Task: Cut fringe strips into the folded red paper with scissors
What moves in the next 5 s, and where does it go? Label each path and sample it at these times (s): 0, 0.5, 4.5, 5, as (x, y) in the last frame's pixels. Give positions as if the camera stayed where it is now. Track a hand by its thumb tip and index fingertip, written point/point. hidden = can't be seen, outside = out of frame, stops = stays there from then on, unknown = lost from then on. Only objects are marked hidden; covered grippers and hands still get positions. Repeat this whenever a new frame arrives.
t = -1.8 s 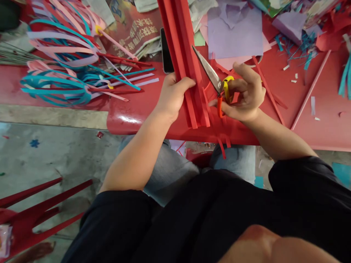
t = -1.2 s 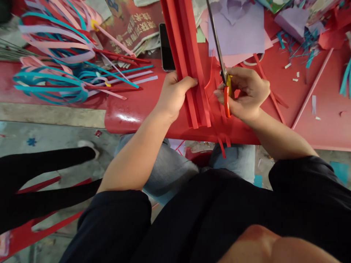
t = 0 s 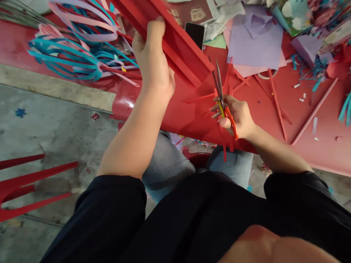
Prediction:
folded red paper: (162, 33) (172, 38) (201, 60) (203, 62)
left hand: (155, 22)/(155, 20) (165, 37)/(169, 33) (215, 67)/(198, 62) (215, 75)/(204, 65)
right hand: (221, 128)/(213, 101) (217, 127)/(213, 109) (221, 121)/(226, 115) unknown

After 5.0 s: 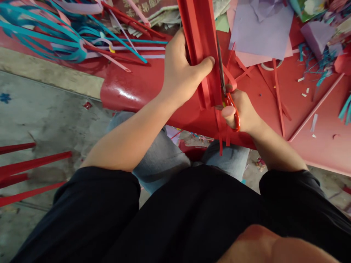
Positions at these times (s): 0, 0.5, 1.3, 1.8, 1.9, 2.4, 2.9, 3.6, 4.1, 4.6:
folded red paper: (202, 44) (206, 47) (206, 47) (207, 47) (208, 47) (217, 47) (217, 48) (206, 42) (200, 48) (202, 51)
scissors with red and yellow handles: (224, 93) (227, 94) (226, 93) (229, 91) (229, 91) (232, 89) (232, 91) (225, 91) (223, 95) (224, 95)
left hand: (214, 61)/(202, 48) (209, 72)/(209, 54) (211, 71)/(214, 52) (213, 74)/(210, 57) (216, 74)/(211, 60) (226, 86)/(218, 77) (227, 87)/(218, 79) (219, 65)/(210, 63) (220, 54)/(207, 62) (228, 60)/(205, 74)

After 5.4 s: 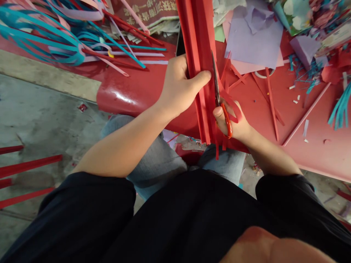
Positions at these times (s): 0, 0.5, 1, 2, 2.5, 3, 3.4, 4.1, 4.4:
folded red paper: (201, 64) (203, 66) (212, 72) (208, 73) (202, 88) (208, 98) (208, 98) (210, 109) (210, 110)
scissors with red and yellow handles: (219, 100) (218, 100) (220, 99) (222, 97) (216, 102) (221, 101) (220, 100) (223, 95) (223, 93)
left hand: (213, 72)/(199, 80) (212, 74)/(197, 82) (221, 89)/(208, 96) (219, 80)/(213, 87) (212, 60)/(195, 69) (217, 73)/(200, 84) (210, 74)/(201, 83) (219, 80)/(204, 91) (219, 84)/(206, 92)
right hand: (212, 110)/(226, 116) (214, 120)/(223, 118) unknown

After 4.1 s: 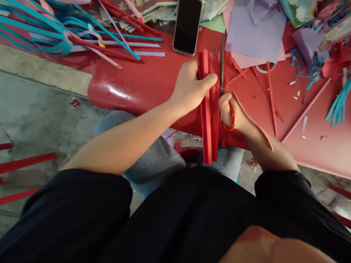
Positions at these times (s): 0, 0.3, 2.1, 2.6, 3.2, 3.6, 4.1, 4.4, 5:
folded red paper: (210, 104) (210, 106) (237, 101) (221, 88) (224, 84) (210, 51) (147, 0) outside (154, 1)
scissors with red and yellow handles: (223, 90) (224, 88) (255, 92) (234, 106) (240, 102) (249, 74) (217, 98) (212, 103) (210, 99)
left hand: (219, 74)/(204, 85) (219, 78)/(205, 87) (230, 73)/(229, 93) (230, 92)/(229, 85) (220, 83)/(218, 84) (211, 65)/(209, 61) (162, 20)/(157, 11) (152, 8)/outside (168, 17)/outside

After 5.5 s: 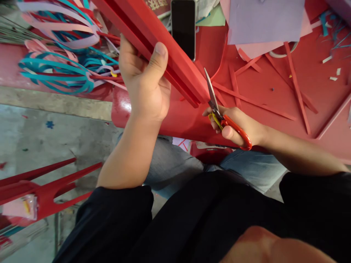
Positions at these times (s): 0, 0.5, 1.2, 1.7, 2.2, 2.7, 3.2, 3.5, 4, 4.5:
folded red paper: (154, 40) (154, 42) (157, 44) (163, 47) (174, 51) (182, 53) (180, 53) (179, 51) (194, 55) (194, 56)
scissors with red and yellow handles: (216, 111) (217, 112) (217, 110) (220, 111) (222, 110) (225, 110) (225, 107) (225, 107) (228, 108) (231, 107)
left hand: (159, 38)/(155, 31) (161, 39)/(157, 29) (161, 45)/(155, 31) (181, 51)/(169, 47) (195, 79)/(184, 61) (204, 82)/(193, 66) (204, 80)/(192, 65) (198, 84)/(191, 63) (209, 97)/(206, 78) (219, 95)/(212, 85)
right hand: (224, 136)/(223, 133) (224, 137)/(224, 133) (215, 126)/(218, 126) (221, 135)/(220, 129) unknown

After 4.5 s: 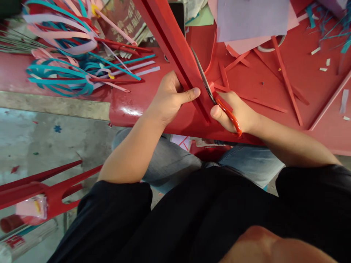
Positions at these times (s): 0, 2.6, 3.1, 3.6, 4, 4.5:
folded red paper: (177, 53) (176, 60) (175, 61) (180, 62) (188, 70) (188, 69)
left hand: (203, 89)/(199, 80) (194, 72)/(194, 69) (190, 72)/(193, 71) (201, 78)/(203, 81) (207, 84)/(207, 85) (205, 83)/(204, 83)
right hand: (208, 112)/(220, 116) (205, 110)/(222, 112) (205, 109)/(221, 112) (213, 123)/(205, 114) (207, 109)/(219, 112) (207, 108)/(222, 111)

